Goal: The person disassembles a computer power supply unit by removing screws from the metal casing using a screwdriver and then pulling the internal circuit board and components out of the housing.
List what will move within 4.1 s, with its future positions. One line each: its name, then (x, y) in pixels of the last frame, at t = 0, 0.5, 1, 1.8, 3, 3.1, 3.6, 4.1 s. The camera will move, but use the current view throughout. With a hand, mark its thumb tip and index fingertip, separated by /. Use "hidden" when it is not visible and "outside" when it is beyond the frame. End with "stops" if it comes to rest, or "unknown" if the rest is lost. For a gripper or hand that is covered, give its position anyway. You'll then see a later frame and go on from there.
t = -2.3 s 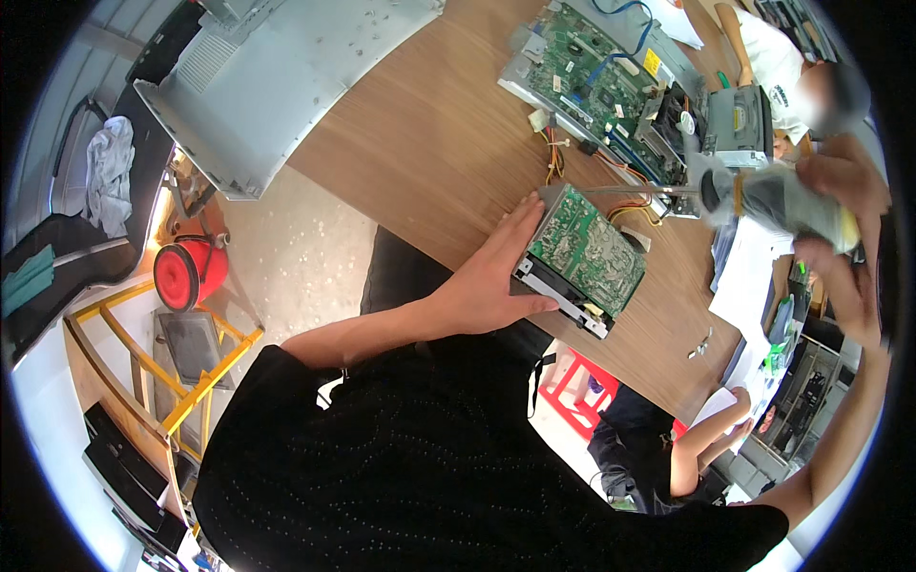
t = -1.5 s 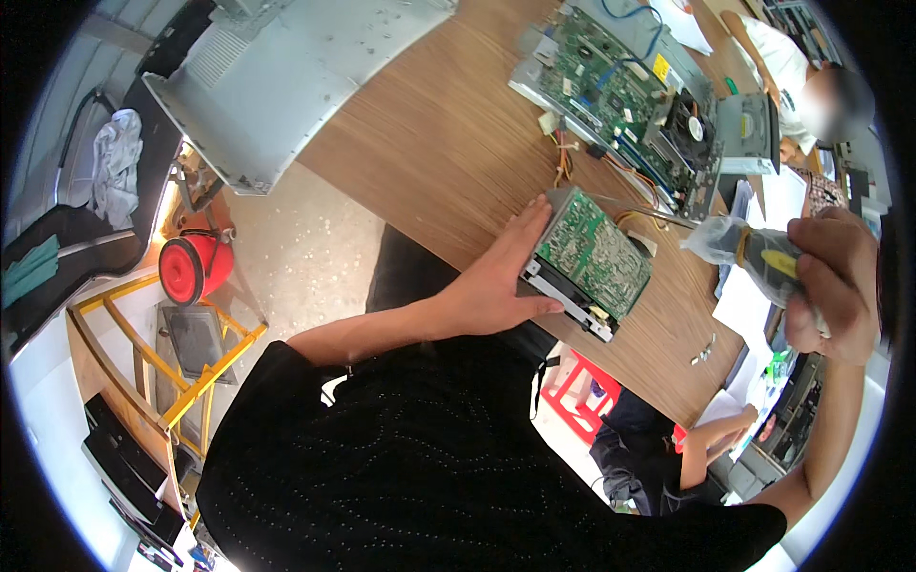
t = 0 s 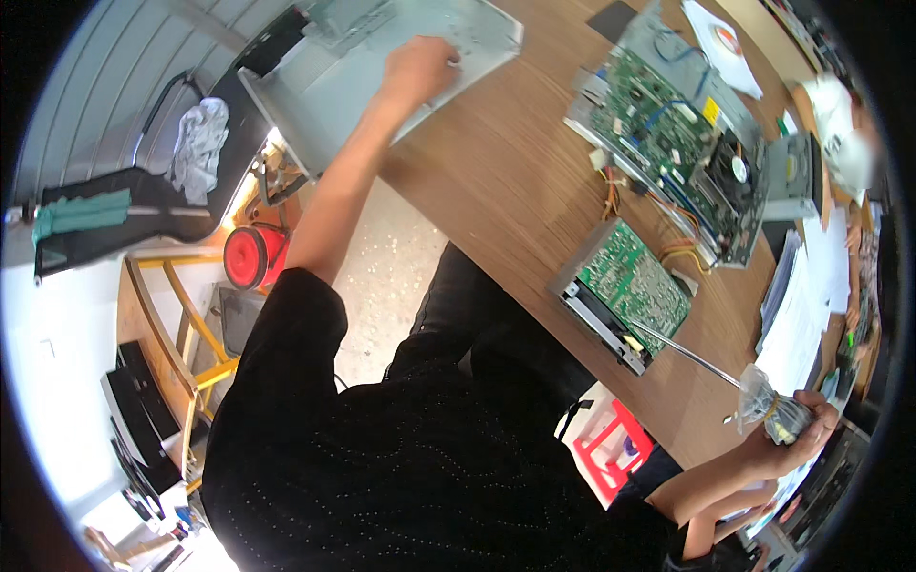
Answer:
yellow and gray screwdriver with plastic-wrapped handle: (747, 390) (737, 422) (737, 447) (730, 428) (734, 418) (733, 418) (734, 419) (764, 408)
left hand: (451, 70)/(452, 63) (475, 56)/(476, 49) (681, 296)/(686, 293) (681, 308)/(686, 295) (678, 299)/(685, 292) (679, 300)/(685, 292) (678, 308)/(679, 292) (679, 313)/(678, 299)
right hand: (821, 425)/(815, 399) (796, 469)/(802, 434) (789, 504)/(800, 464) (786, 479)/(789, 441) (781, 479)/(788, 441) (781, 477)/(788, 439) (784, 479)/(791, 440) (811, 487)/(827, 437)

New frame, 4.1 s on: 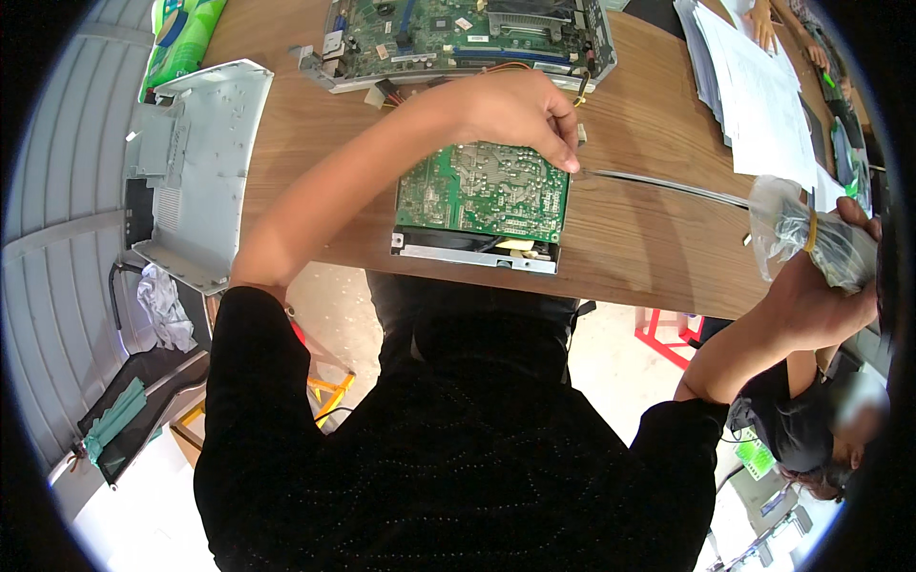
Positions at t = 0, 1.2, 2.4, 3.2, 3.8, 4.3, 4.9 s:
yellow and gray screwdriver with plastic-wrapped handle: (766, 212) (742, 164) (743, 156) (693, 81) (674, 55) (669, 46) (719, 51)
small metal screw: (578, 172) (570, 160) (574, 157) (574, 158) (571, 151) hidden hidden
left hand: (569, 172)/(562, 157) (559, 166)/(565, 149) (566, 162)/(571, 151) (564, 163)/(566, 151) (572, 163)/(577, 136) (588, 155)/(601, 131) (610, 160)/(629, 138)

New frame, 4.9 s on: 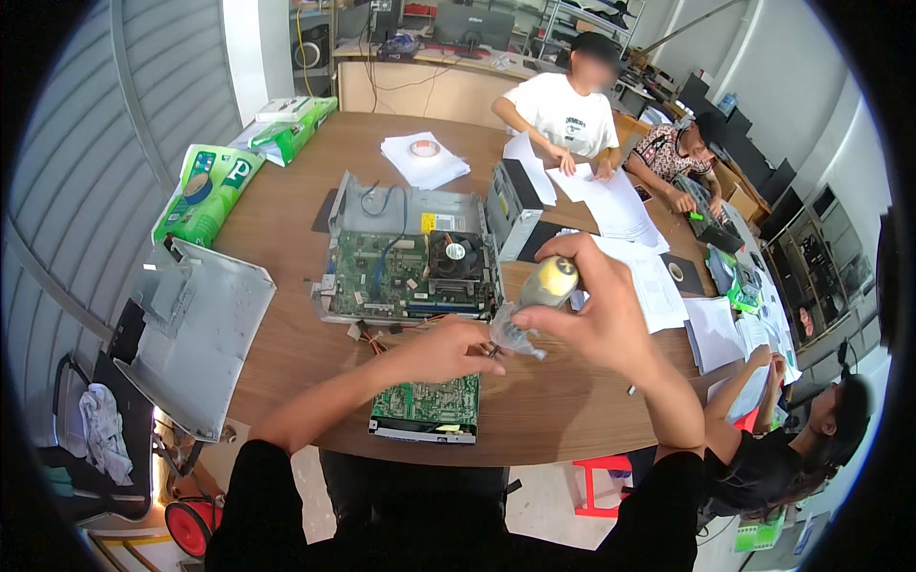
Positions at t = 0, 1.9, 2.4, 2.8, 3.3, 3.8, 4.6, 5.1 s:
yellow and gray screwdriver with plastic-wrapped handle: (530, 305) hidden hidden hidden (466, 328) (489, 321) (498, 329) (490, 336)
left hand: (502, 366)/(513, 352) (485, 373)/(488, 363) (484, 372)/(486, 366) (484, 372)/(484, 367) (476, 375)/(479, 369) (477, 370)/(476, 366) stops

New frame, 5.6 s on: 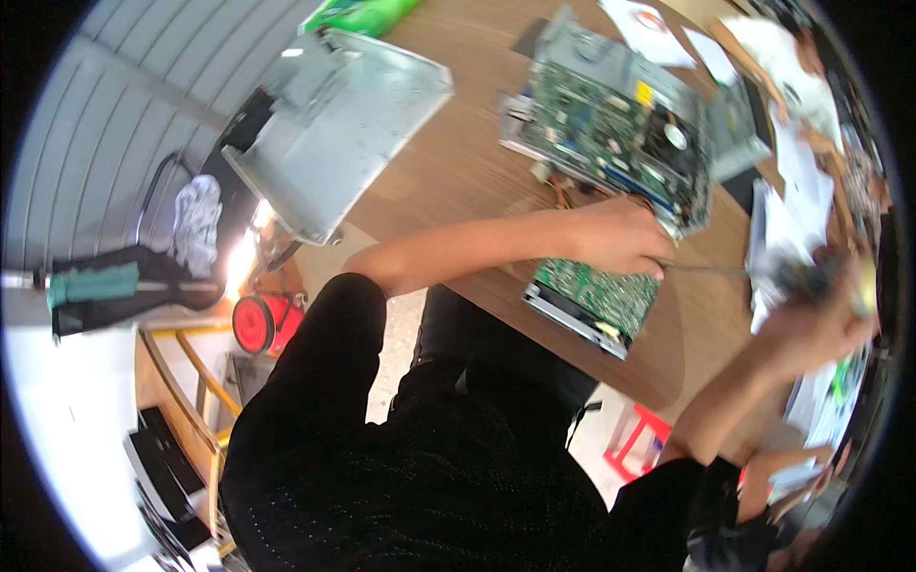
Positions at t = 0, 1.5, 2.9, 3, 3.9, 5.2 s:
yellow and gray screwdriver with plastic-wrapped handle: (773, 275) (719, 385) (732, 321) (719, 290) (657, 297) (625, 215)
left hand: (655, 276)/(661, 258) (505, 221)/(508, 218) (543, 280)/(545, 272) (540, 286)/(544, 273) (540, 291)/(544, 274) (572, 275)/(581, 256)
right hand: (847, 259)/(861, 254) (785, 346)/(781, 315) (844, 323)/(836, 279) (846, 305)/(831, 259) (787, 402)/(779, 305) (642, 229)/(691, 135)

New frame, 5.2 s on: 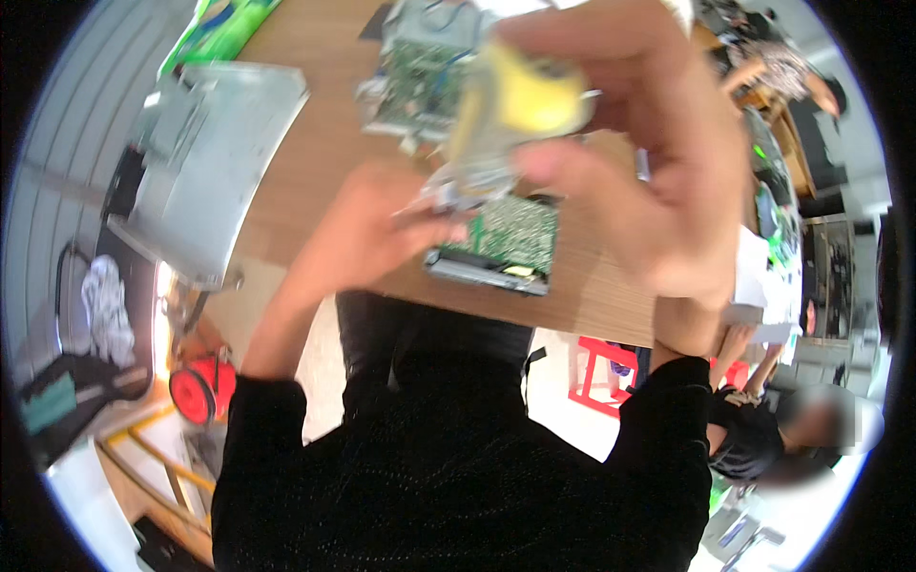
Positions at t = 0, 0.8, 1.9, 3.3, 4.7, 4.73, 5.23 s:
yellow and gray screwdriver with plastic-wrapped handle: (494, 136) (494, 179) (526, 195) (537, 180) (470, 165) (466, 165) (457, 146)
left hand: (462, 234)/(466, 212) (450, 233)/(455, 212) (445, 227)/(462, 212) (470, 279)/(451, 223) (488, 278)/(449, 205) (484, 278)/(451, 206) (467, 284)/(442, 216)
right hand: (517, 144)/(548, 36) (494, 157)/(529, 99) (497, 229)/(347, 252) (558, 118)/(379, 105) (702, 40)/(545, 49) (678, 34)/(537, 45) (556, 49)/(459, 45)

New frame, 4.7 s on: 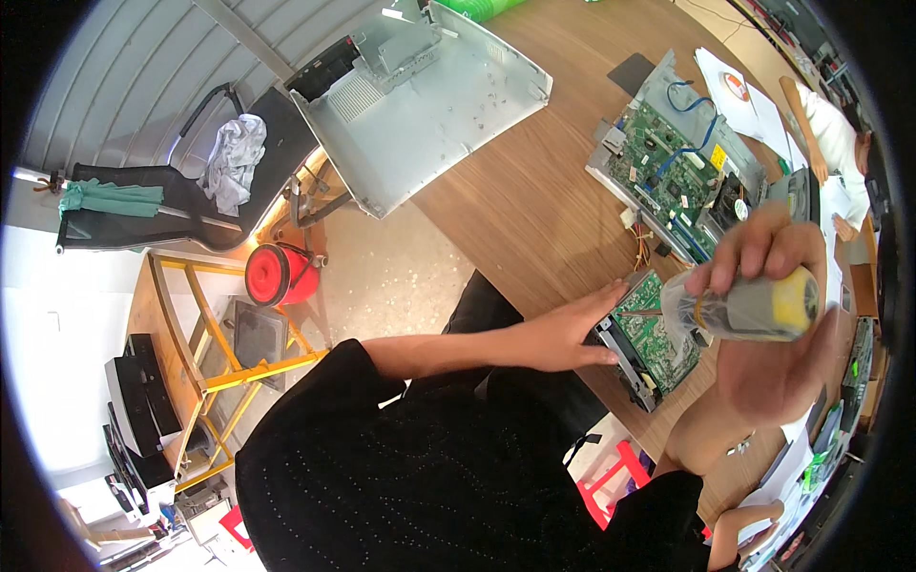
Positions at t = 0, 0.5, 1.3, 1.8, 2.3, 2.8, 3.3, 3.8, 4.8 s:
yellow and gray screwdriver with plastic-wrapped handle: (708, 306) (718, 295) (748, 428) (733, 470) (722, 471) (722, 467) stops
left hand: (612, 359)/(621, 283) (597, 355)/(610, 287) (485, 92)/(482, 93) (654, 386)/(662, 378) (651, 390)/(657, 383) (640, 386)/(644, 377) (644, 385)/(654, 385) (649, 389)/(654, 386) (641, 383)/(652, 380)
right hand: (859, 318)/(793, 256) (809, 291)/(751, 215) (828, 449)/(826, 432) (797, 504)/(800, 491) (784, 510)/(791, 496) (784, 506)/(785, 490) stops

